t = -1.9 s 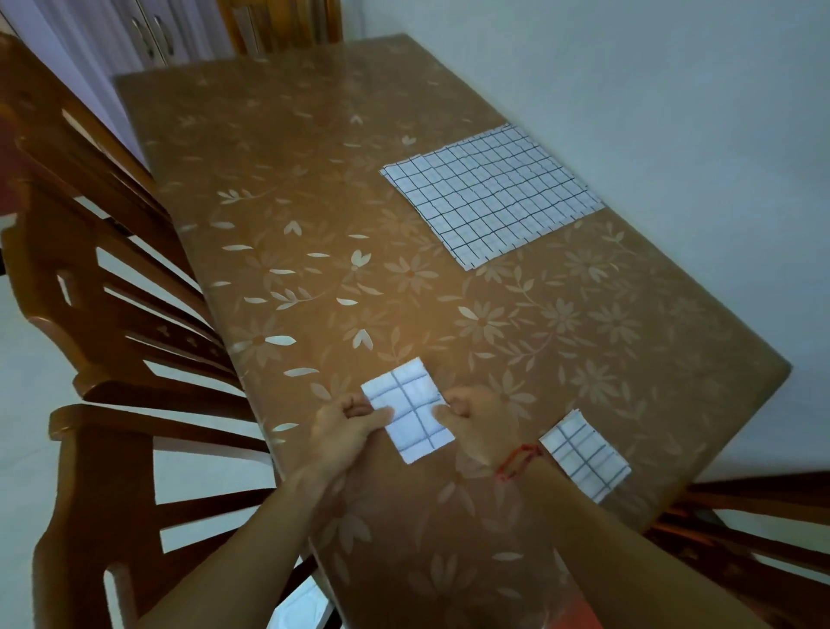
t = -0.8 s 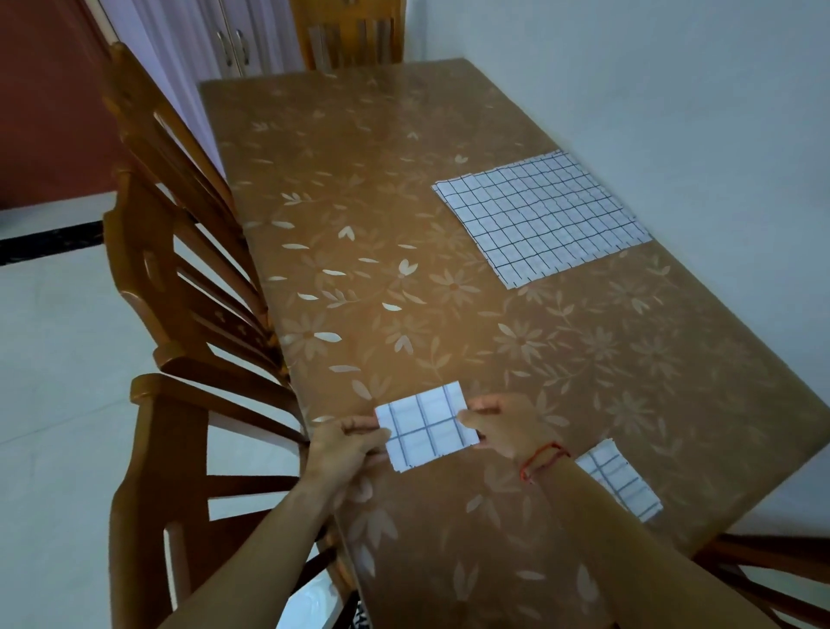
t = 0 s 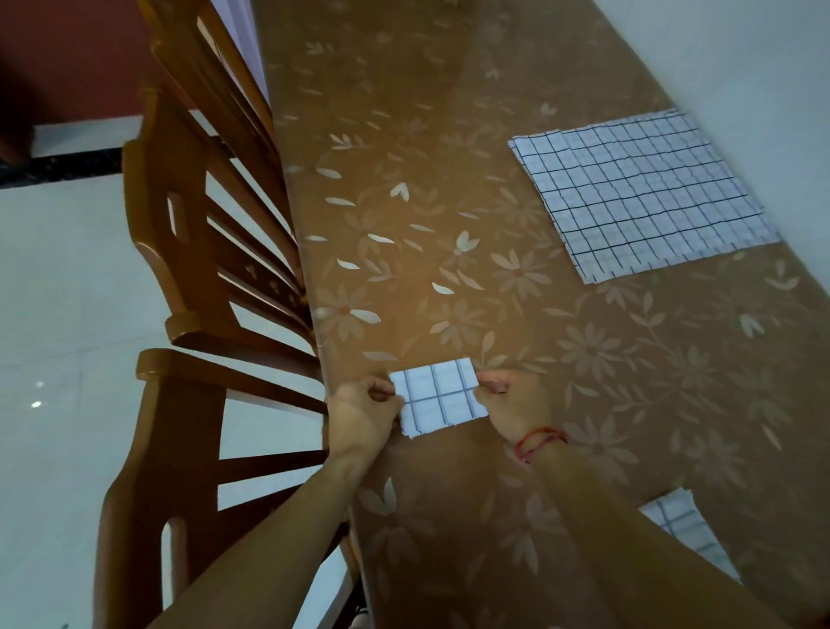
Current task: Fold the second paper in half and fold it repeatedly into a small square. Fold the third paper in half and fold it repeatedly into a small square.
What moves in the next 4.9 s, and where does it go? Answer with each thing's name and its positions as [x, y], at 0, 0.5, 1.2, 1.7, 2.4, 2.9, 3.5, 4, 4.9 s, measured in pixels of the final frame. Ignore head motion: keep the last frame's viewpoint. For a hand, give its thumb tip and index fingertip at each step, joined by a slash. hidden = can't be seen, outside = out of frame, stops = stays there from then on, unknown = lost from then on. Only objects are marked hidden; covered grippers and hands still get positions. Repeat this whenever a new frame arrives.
left hand: [401, 395]/[396, 393] [399, 394]/[396, 392] [410, 407]/[410, 372] [405, 418]/[405, 378] [399, 421]/[399, 382] [391, 435]/[392, 395] [383, 400]/[399, 391] [384, 396]/[400, 389] [414, 419]/[398, 375]
right hand: [479, 391]/[465, 379] [482, 394]/[459, 383] [433, 395]/[428, 360] [433, 407]/[435, 365] [455, 438]/[473, 389] [463, 440]/[481, 394] [478, 373]/[458, 384] [478, 369]/[457, 367] [524, 403]/[528, 372]

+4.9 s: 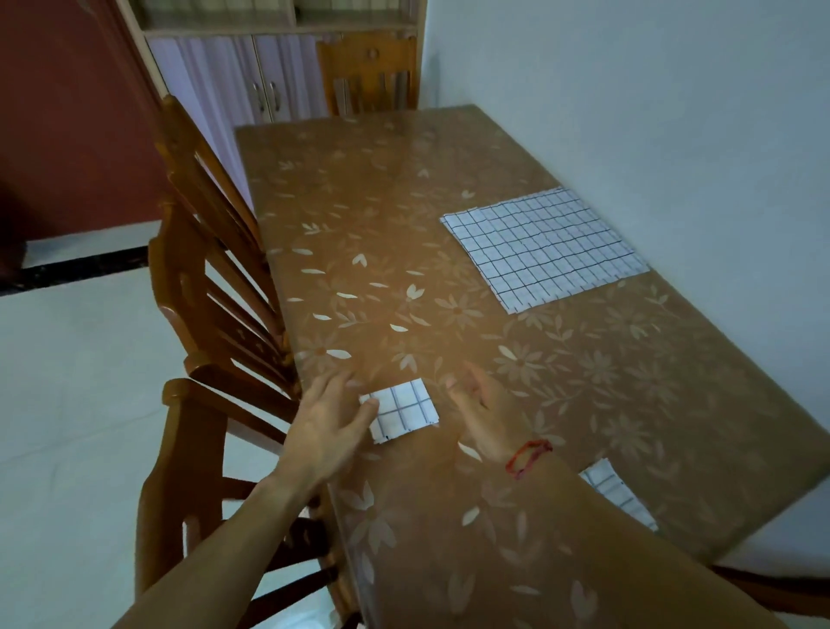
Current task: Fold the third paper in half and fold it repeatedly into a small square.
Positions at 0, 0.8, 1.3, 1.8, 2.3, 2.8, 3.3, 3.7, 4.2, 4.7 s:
left hand: [374, 394]/[362, 370] [301, 439]/[264, 374] outside outside outside outside outside/[0, 102] [132, 96]/[159, 88] [273, 132]/[312, 134] [350, 175]/[381, 167]
right hand: [450, 377]/[456, 362] [412, 410]/[415, 350] [153, 489]/[163, 402] outside outside outside [65, 125]/[91, 95] [186, 111]/[224, 95] [327, 202]/[367, 202] [369, 189]/[412, 199]

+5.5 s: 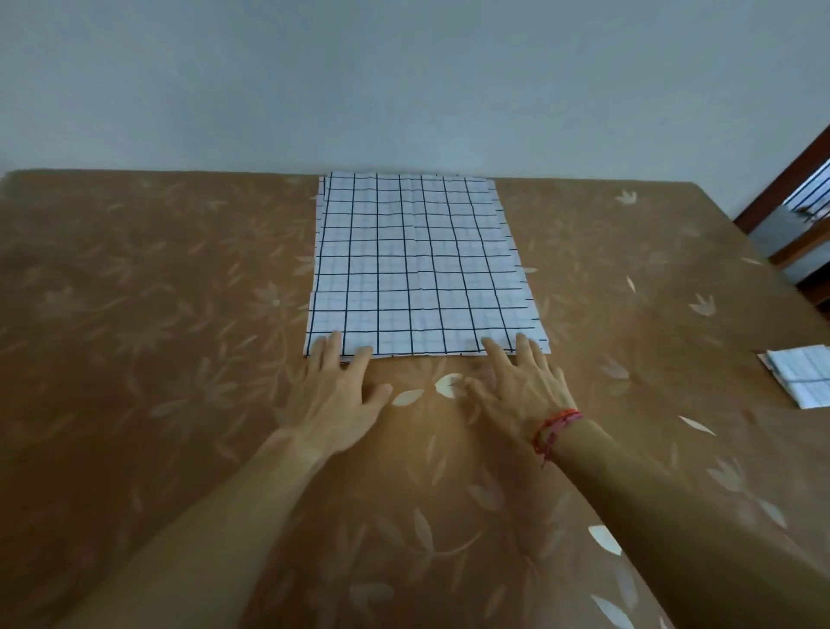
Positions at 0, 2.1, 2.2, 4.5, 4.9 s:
white grid paper sheet: [418, 262] [388, 346] [389, 346] outside outside
left hand: [388, 380]/[369, 341] [276, 450]/[258, 470] [279, 444]/[260, 453] outside [133, 587]/[123, 532]

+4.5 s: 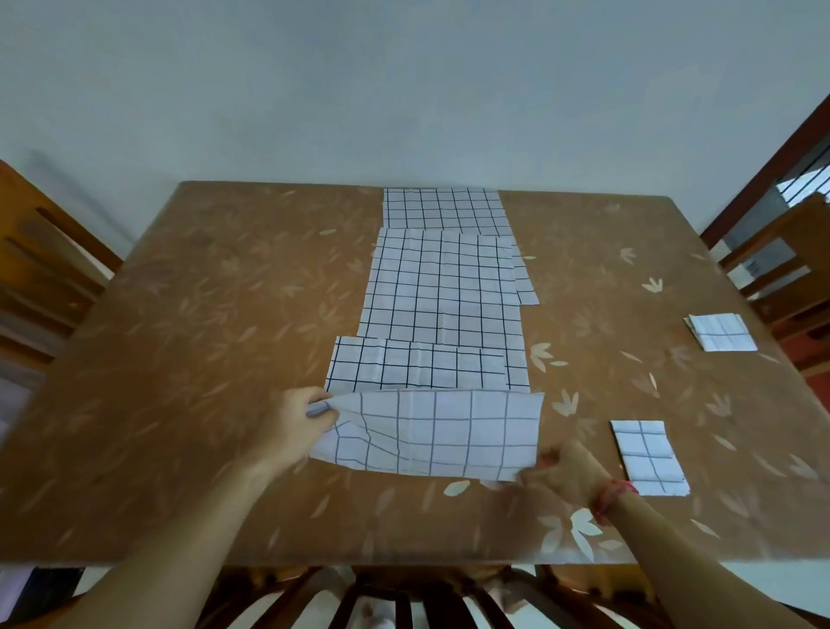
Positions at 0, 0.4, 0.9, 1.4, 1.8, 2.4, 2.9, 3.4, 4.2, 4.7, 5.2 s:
white grid paper sheet: [428, 418] [415, 407] [421, 394] [417, 393] [417, 394] [417, 396] [418, 397] [416, 394] [419, 394] [425, 393] [423, 404]
left hand: [334, 413]/[340, 417] [328, 382]/[318, 363] [334, 422]/[323, 402] [405, 483]/[403, 447] [394, 482]/[398, 445] [346, 482]/[335, 449] [349, 479]/[336, 439] [411, 437]/[412, 403] [421, 443]/[425, 408] [427, 448]/[425, 406] [405, 459]/[417, 409]
right hand: [528, 476]/[537, 485] [501, 428]/[507, 429] [495, 394]/[508, 386] [441, 461]/[443, 424] [395, 486]/[404, 453] [439, 491]/[460, 445] [478, 489]/[499, 447] [496, 414]/[506, 421] [483, 380]/[496, 399] [497, 399]/[503, 408] [467, 455]/[467, 451]

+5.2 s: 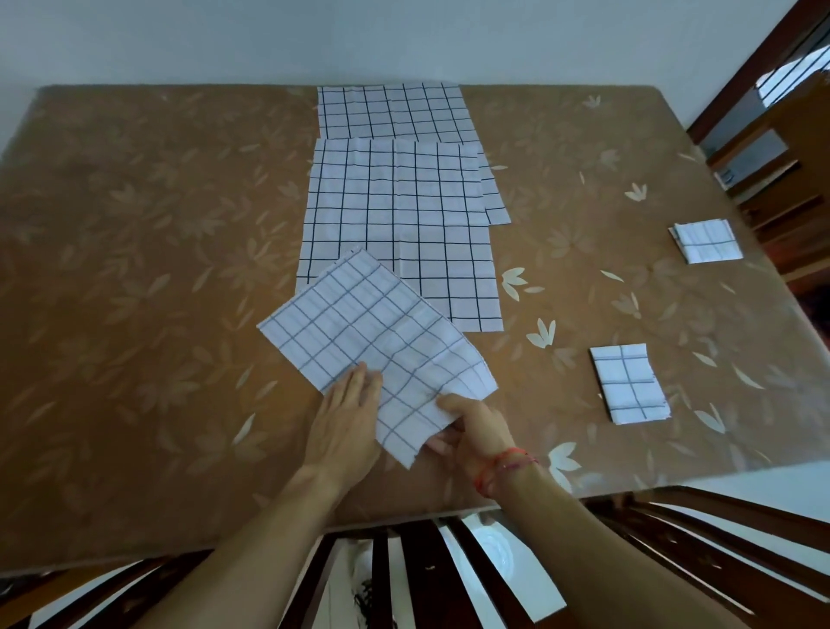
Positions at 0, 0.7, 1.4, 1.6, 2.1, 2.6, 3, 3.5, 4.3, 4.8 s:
white grid paper sheet: [379, 353] [398, 416] [387, 389] [391, 374] [385, 372] stops
left hand: [363, 417]/[373, 359] [326, 486]/[370, 430] [321, 439]/[328, 435] [313, 404]/[308, 429] [321, 419]/[312, 391] [318, 404]/[311, 395] [362, 456]/[363, 424] [357, 460]/[354, 418] [342, 470]/[338, 427] [343, 468]/[339, 423]
right hand: [433, 407]/[434, 402] [491, 463]/[491, 446] [459, 419]/[463, 419] [451, 381]/[456, 382] [446, 397]/[455, 362] [448, 399]/[451, 359] [421, 409]/[429, 372] [356, 476]/[361, 419] [374, 482]/[397, 420] [417, 467]/[443, 405]

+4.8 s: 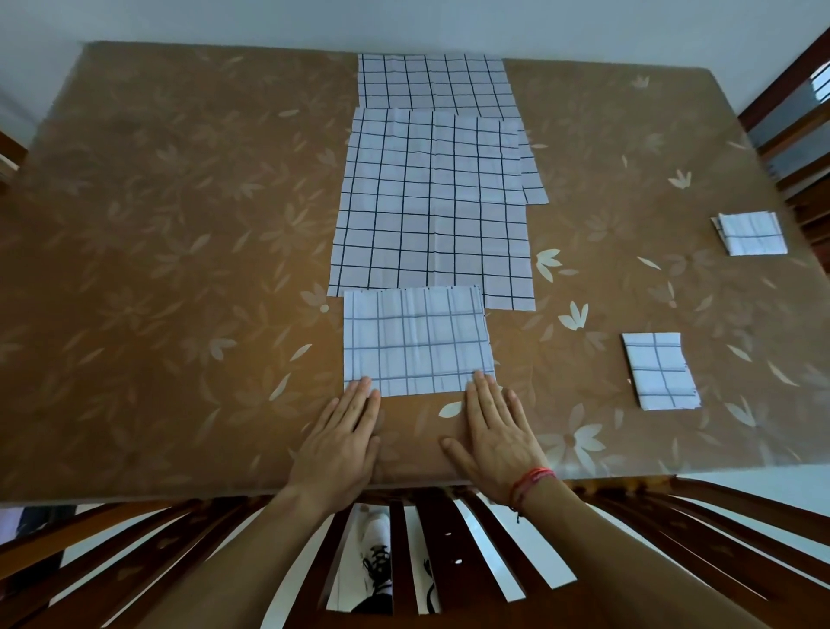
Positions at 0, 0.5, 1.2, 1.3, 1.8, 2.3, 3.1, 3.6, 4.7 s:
white grid paper sheet: [416, 340] [416, 338] [415, 338] [415, 338] [439, 335] [441, 353] [430, 395] [427, 364] [431, 357]
left hand: [374, 429]/[372, 387] [374, 430]/[374, 386] [374, 430]/[373, 386] [374, 430]/[373, 384] [385, 423]/[370, 365] [393, 409]/[406, 356] [361, 455]/[383, 402] [372, 395]/[369, 393] [374, 374]/[371, 338]
right hand: [446, 434]/[474, 377] [453, 369]/[480, 342] [454, 319]/[489, 333] [462, 316]/[474, 332] [491, 331]/[495, 345] [451, 392]/[455, 385] [467, 445]/[474, 406] [473, 386]/[487, 397] [377, 371]/[385, 334]

